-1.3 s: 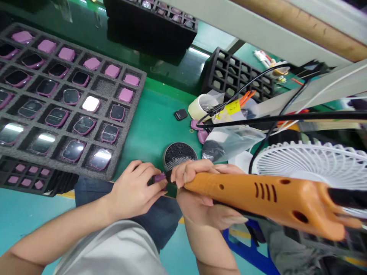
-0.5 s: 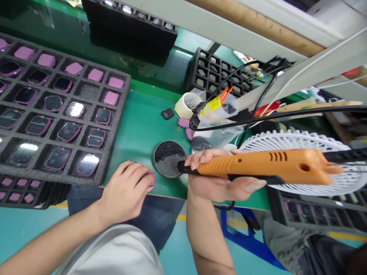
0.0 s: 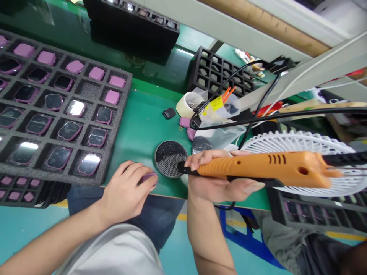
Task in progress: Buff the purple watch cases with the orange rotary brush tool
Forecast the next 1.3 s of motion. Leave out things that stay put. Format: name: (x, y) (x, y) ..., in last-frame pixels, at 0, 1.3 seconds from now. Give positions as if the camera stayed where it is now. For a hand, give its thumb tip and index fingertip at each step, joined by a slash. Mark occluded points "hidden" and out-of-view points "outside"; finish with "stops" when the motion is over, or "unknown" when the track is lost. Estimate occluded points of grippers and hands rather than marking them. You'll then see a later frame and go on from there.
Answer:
orange electric rotary tool: (260, 168) (246, 192)
right hand: (264, 182)/(236, 153) (254, 216)/(211, 168)

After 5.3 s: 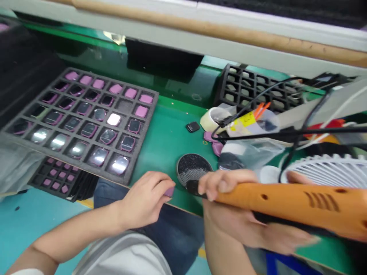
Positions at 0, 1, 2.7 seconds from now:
orange electric rotary tool: (290, 205) (330, 196) (351, 214)
purple watch case: (169, 191) hidden (128, 106)
purple watch case: (141, 112) hidden (174, 187)
left hand: (166, 195)/(175, 187) (145, 111)/(142, 102) (174, 199)/(179, 194)
right hand: (342, 261)/(250, 187) (307, 200)/(318, 176) outside/(267, 186)

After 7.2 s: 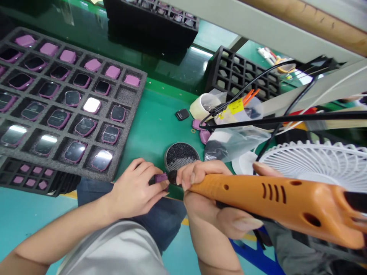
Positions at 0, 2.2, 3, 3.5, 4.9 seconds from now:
orange electric rotary tool: hidden (307, 208) (276, 200) (260, 196) hidden

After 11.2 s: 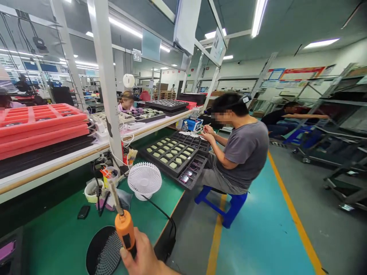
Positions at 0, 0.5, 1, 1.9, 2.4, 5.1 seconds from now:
orange electric rotary tool: (126, 231) (142, 227) (135, 223) (135, 219) outside (60, 234)
round black perforated dish: (104, 251) (104, 251) (104, 251) (104, 251) (104, 251) outside
right hand: (118, 253)/(121, 240) (126, 249)/(128, 240) (123, 252)/(125, 239) (124, 254)/(125, 242) outside outside/(78, 249)

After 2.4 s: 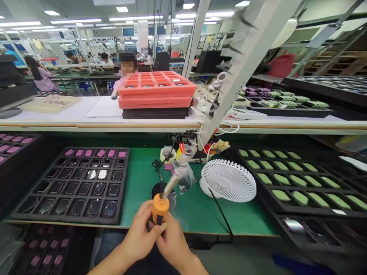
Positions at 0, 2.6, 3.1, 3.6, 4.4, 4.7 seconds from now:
orange electric rotary tool: (160, 210) (145, 166) (142, 167) (143, 168) (140, 165) (141, 165)
round black perforated dish: (165, 195) (147, 195) stops
left hand: (164, 224)/(163, 205) (146, 178)/(142, 174) (142, 176)/(139, 175) stops
right hand: (151, 220)/(152, 213) (143, 202)/(149, 181) (142, 206)/(151, 180) (147, 206)/(150, 181) (141, 205)/(151, 180) (141, 206)/(151, 180)

